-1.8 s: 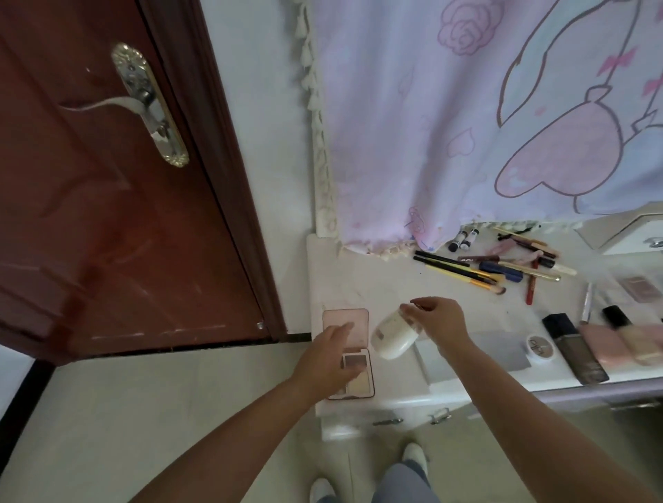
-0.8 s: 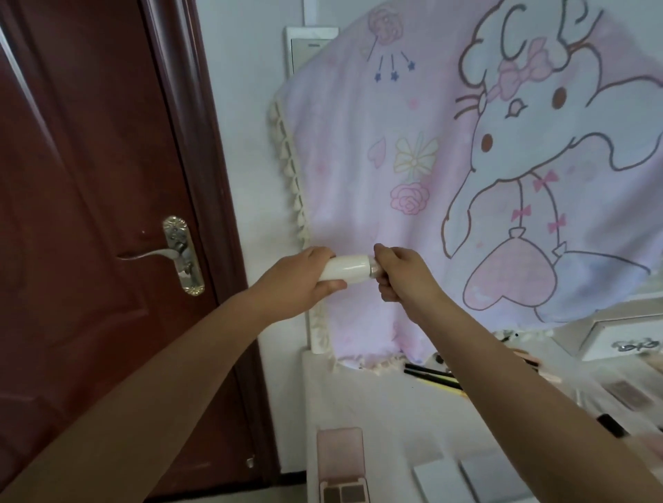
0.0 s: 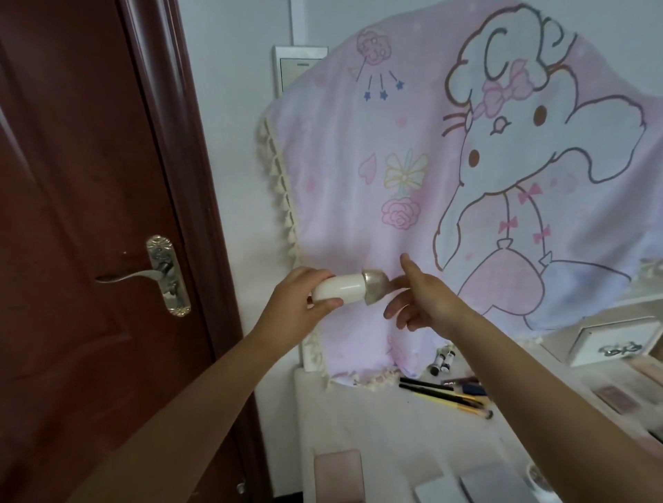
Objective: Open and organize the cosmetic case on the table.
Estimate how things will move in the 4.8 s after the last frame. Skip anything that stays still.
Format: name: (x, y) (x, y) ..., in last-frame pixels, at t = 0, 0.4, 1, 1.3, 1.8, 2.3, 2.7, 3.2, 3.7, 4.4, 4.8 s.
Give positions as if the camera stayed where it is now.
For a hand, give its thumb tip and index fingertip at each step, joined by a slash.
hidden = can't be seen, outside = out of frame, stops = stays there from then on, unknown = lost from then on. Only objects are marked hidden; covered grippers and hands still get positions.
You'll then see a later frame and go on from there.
white oval bottle with clear cap: (346, 288) (346, 307) (358, 385) (375, 466) outside outside stops
square silver contour compact: (439, 492) (439, 492) (439, 492) (439, 492) (439, 492) (444, 501) (447, 445) (477, 269) (466, 163) (434, 187) (441, 284)
left hand: (337, 296)/(334, 274) (337, 314)/(333, 293) (347, 379)/(351, 382) (368, 470)/(366, 467) outside outside (411, 476)/(382, 434) (423, 294)/(420, 264) (411, 180)/(408, 171) (387, 218)/(396, 198) (398, 318)/(402, 283)
right hand: (394, 258)/(378, 293) (381, 307)/(371, 279) (385, 357)/(390, 353) (398, 444)/(390, 432) (390, 491)/(377, 489) outside/(414, 490) (435, 486)/(421, 451) (448, 301)/(437, 282) (440, 185)/(432, 184) (425, 181)/(427, 196) (427, 240)/(418, 248)

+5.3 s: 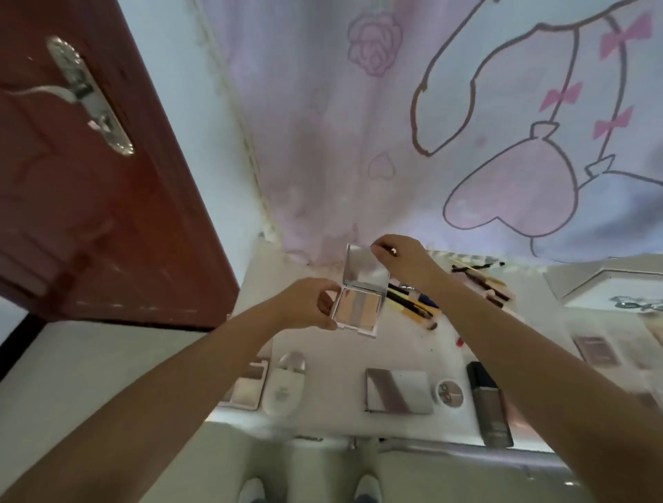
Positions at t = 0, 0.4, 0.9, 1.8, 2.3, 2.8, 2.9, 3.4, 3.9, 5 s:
square silver contour compact: (359, 303) (337, 374) (333, 384) (335, 379) stops
rectangular mirrored powder compact: (398, 391) (398, 391) (398, 391) (405, 301) (418, 233) (397, 261) (397, 263) (397, 306) (413, 372) (398, 393)
left hand: (331, 330)/(343, 295) (317, 401)/(318, 367) (314, 409)/(316, 394) (390, 332)/(392, 272) (401, 261)/(410, 216) (386, 292)/(390, 245) (385, 294)/(389, 247) (376, 328)/(385, 288) (398, 387)/(392, 347) (387, 412)/(377, 394)
right hand: (376, 243)/(371, 248) (342, 319)/(342, 324) (342, 335)/(341, 327) (410, 328)/(409, 295) (418, 257)/(417, 229) (397, 282)/(392, 254) (396, 285)/(390, 256) (396, 293)/(388, 283) (414, 334)/(412, 343) (443, 369)/(439, 352)

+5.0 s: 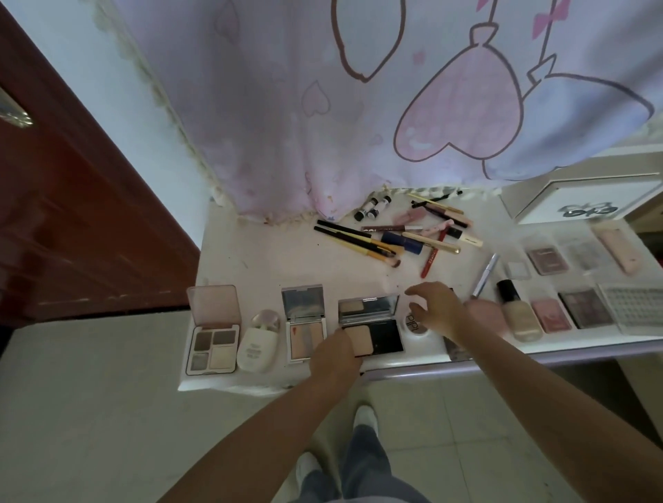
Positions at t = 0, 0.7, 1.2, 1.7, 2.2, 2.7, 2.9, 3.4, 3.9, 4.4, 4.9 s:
small round concealer jar: (415, 324) (458, 332) (467, 333) (477, 324) (435, 351) (431, 348) (441, 346) (430, 339) (439, 339) (448, 338) (448, 338)
round clear jar lid with logo: (415, 323) (450, 328) (458, 328) (472, 322) (459, 310) (437, 306) (426, 310) stops
dark foundation bottle with square black cap: (456, 349) (456, 349) (456, 349) (456, 349) (456, 349) (456, 349) (456, 349) (456, 349) (562, 333) (649, 317) outside
left hand: (359, 349)/(349, 336) (432, 323)/(428, 288) (463, 331)/(455, 315) (474, 303)/(444, 308) (416, 318)/(428, 343) (436, 352)/(407, 331) (442, 345)/(423, 335) (425, 344)/(404, 333) (443, 351)/(427, 339) (478, 336)/(458, 318) (499, 305)/(486, 274)
right hand: (408, 301)/(404, 286) (462, 309)/(440, 320) (466, 304)/(450, 335) (470, 297)/(476, 322) (446, 310)/(435, 301) (428, 316)/(418, 297) (423, 318)/(411, 299) (424, 305)/(407, 296) (450, 302)/(423, 299) (497, 306)/(478, 297) (533, 295)/(515, 268)

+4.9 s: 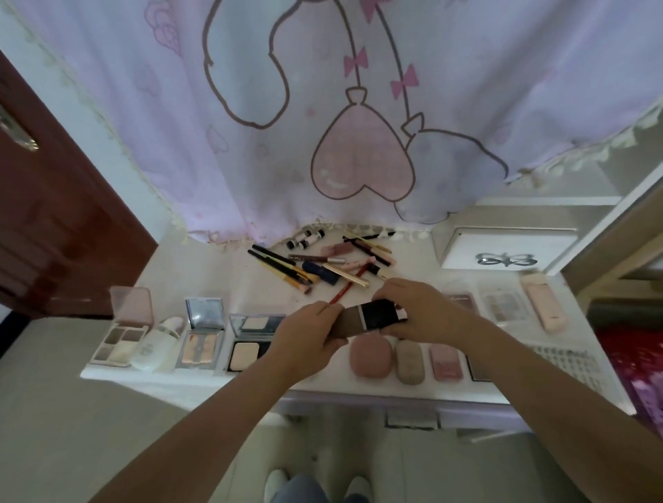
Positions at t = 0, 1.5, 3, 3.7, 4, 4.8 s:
dark foundation bottle with square black cap: (364, 317) (358, 324) (331, 321) stops
rounded pink cushion compact: (371, 356) (371, 356) (366, 352) (365, 355) (373, 362) (379, 344)
left hand: (348, 332)/(347, 302) (352, 347)/(340, 328) (333, 338)/(332, 316) (357, 368)/(357, 359) (359, 344)/(363, 340) (369, 349)/(366, 316)
right hand: (378, 326)/(370, 299) (377, 321)/(361, 305) (367, 374)/(363, 334) (367, 390)/(359, 332) (384, 351)/(374, 330) (381, 376)/(379, 316)

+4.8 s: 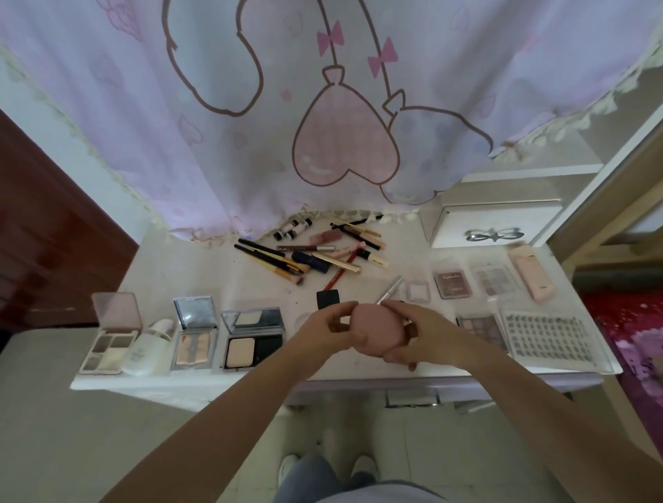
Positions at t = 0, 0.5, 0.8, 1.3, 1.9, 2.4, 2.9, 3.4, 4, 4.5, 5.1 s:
rounded pink cushion compact: (376, 330) (369, 344) (366, 352) (362, 352) (366, 346) stops
beige foundation bottle with round black cap: (382, 308) (382, 308) (382, 308) (382, 308) (382, 308) (380, 324) (424, 300) (423, 253) (397, 253) (565, 225) (564, 259)
left hand: (366, 334)/(360, 302) (365, 372)/(359, 322) (360, 379)/(352, 332) (365, 375)/(355, 347) (365, 363)/(353, 342) (352, 357)/(341, 346) (420, 349)/(409, 331) (387, 291)/(389, 303) (397, 304)/(384, 268) (443, 282)/(426, 249) (442, 282)/(417, 245)
right hand: (380, 360)/(373, 301) (371, 368)/(361, 319) (372, 374)/(362, 334) (372, 317)/(377, 325) (382, 311)/(381, 324) (387, 312)/(394, 309) (426, 307)/(428, 300) (435, 268)/(435, 298) (430, 255)/(432, 263) (473, 228)/(477, 249) (473, 247)/(458, 225)

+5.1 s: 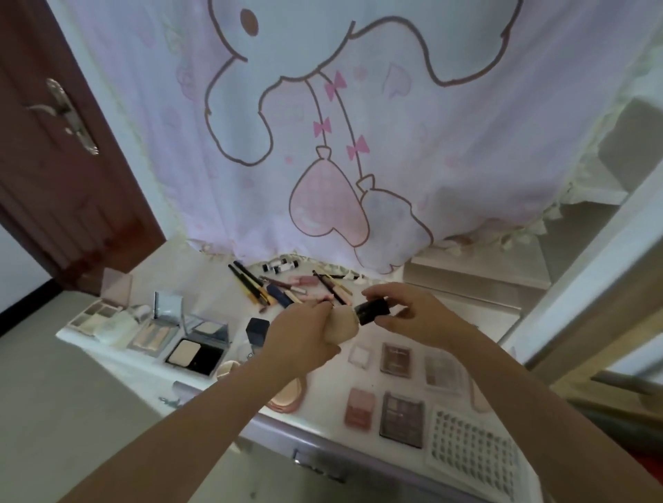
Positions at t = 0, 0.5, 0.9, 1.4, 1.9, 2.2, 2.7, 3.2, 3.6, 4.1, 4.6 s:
beige foundation bottle with round black cap: (347, 320) (276, 315) (245, 332) (294, 364) (323, 386) (324, 378) (328, 378) stops
small pink blush compact: (359, 409) (359, 409) (359, 409) (359, 409) (359, 409) (359, 409) (359, 409) (359, 411) (359, 396) (356, 323) (352, 296)
left hand: (343, 339)/(337, 300) (289, 330)/(290, 295) (274, 346)/(270, 314) (305, 391)/(300, 364) (334, 423)/(325, 392) (345, 399)/(321, 382) (345, 391)/(317, 372) (334, 424)/(321, 403) (348, 412)/(352, 406) (347, 355)/(354, 295) (345, 312)/(348, 288)
right hand: (371, 314)/(359, 290) (323, 288)/(318, 295) (300, 309)/(293, 315) (344, 355)/(342, 339) (363, 418)/(368, 390) (358, 426)/(360, 392) (362, 433)/(363, 395) (365, 443)/(370, 415) (354, 418)/(356, 376) (360, 350)/(368, 305) (355, 309)/(355, 289)

